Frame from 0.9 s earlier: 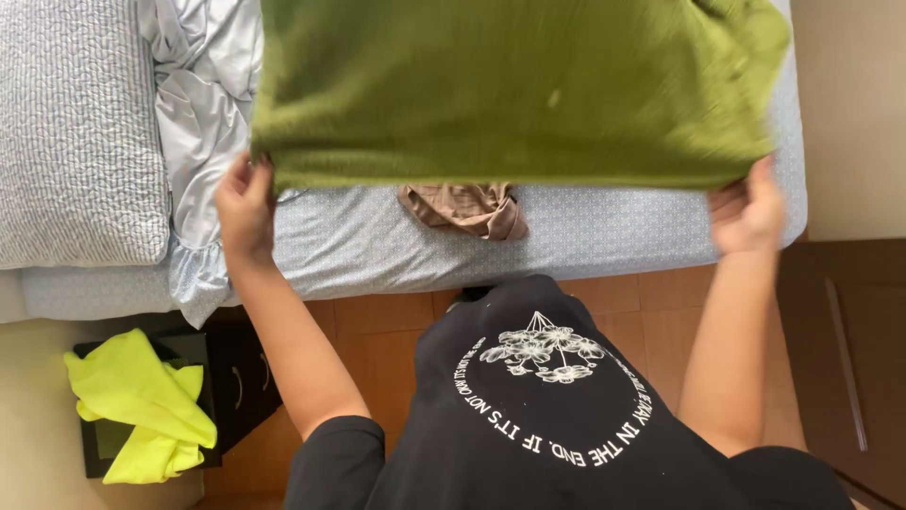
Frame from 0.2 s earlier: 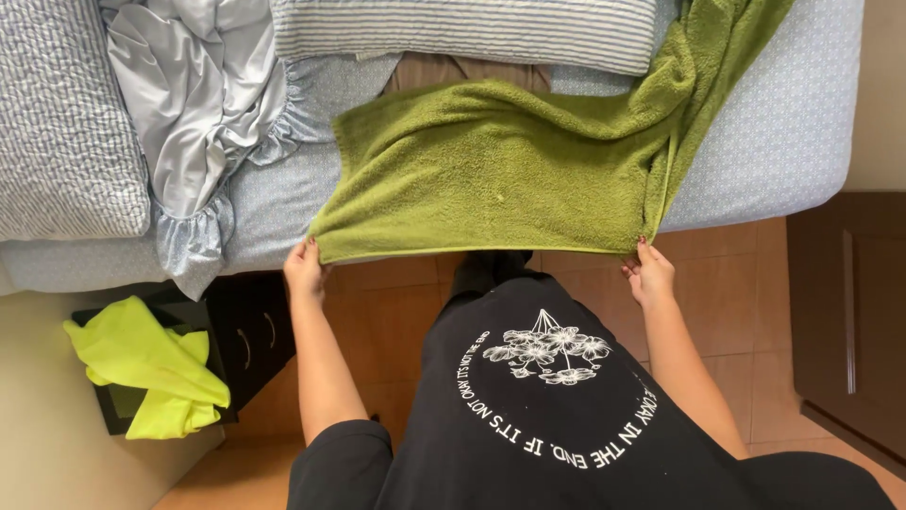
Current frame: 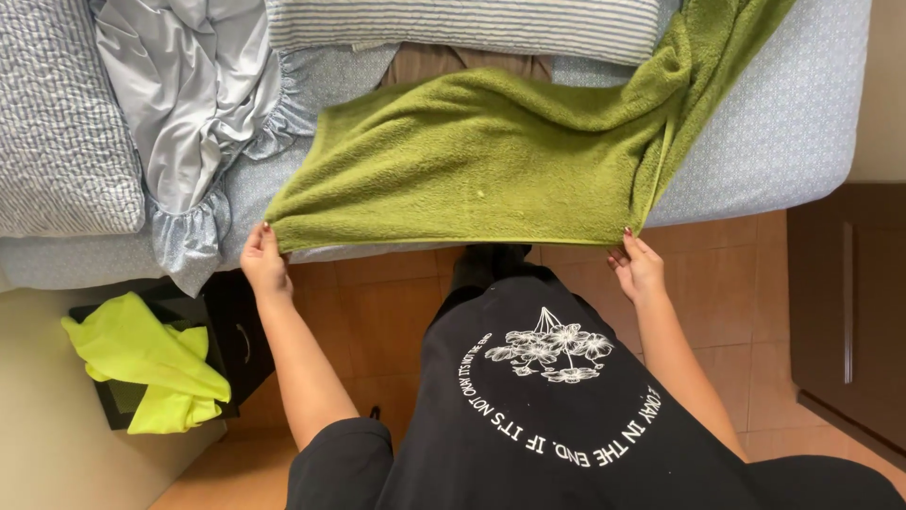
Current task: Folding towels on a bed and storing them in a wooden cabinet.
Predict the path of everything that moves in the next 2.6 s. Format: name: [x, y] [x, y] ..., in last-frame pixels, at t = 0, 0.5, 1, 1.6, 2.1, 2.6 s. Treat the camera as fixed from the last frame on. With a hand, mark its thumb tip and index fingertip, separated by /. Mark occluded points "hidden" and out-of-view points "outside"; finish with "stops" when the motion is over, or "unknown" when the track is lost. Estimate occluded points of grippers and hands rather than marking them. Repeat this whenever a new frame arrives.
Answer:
left hand: [268, 225]/[271, 218] [471, 229]/[492, 234] [535, 235]/[539, 242] [487, 240]/[490, 240] [487, 244]/[492, 245] [483, 245]/[488, 248]
right hand: [628, 234]/[623, 235] [603, 229]/[600, 229] [601, 227]/[597, 226] [593, 178]/[610, 175] [611, 159]/[619, 158] [620, 161]/[622, 169]

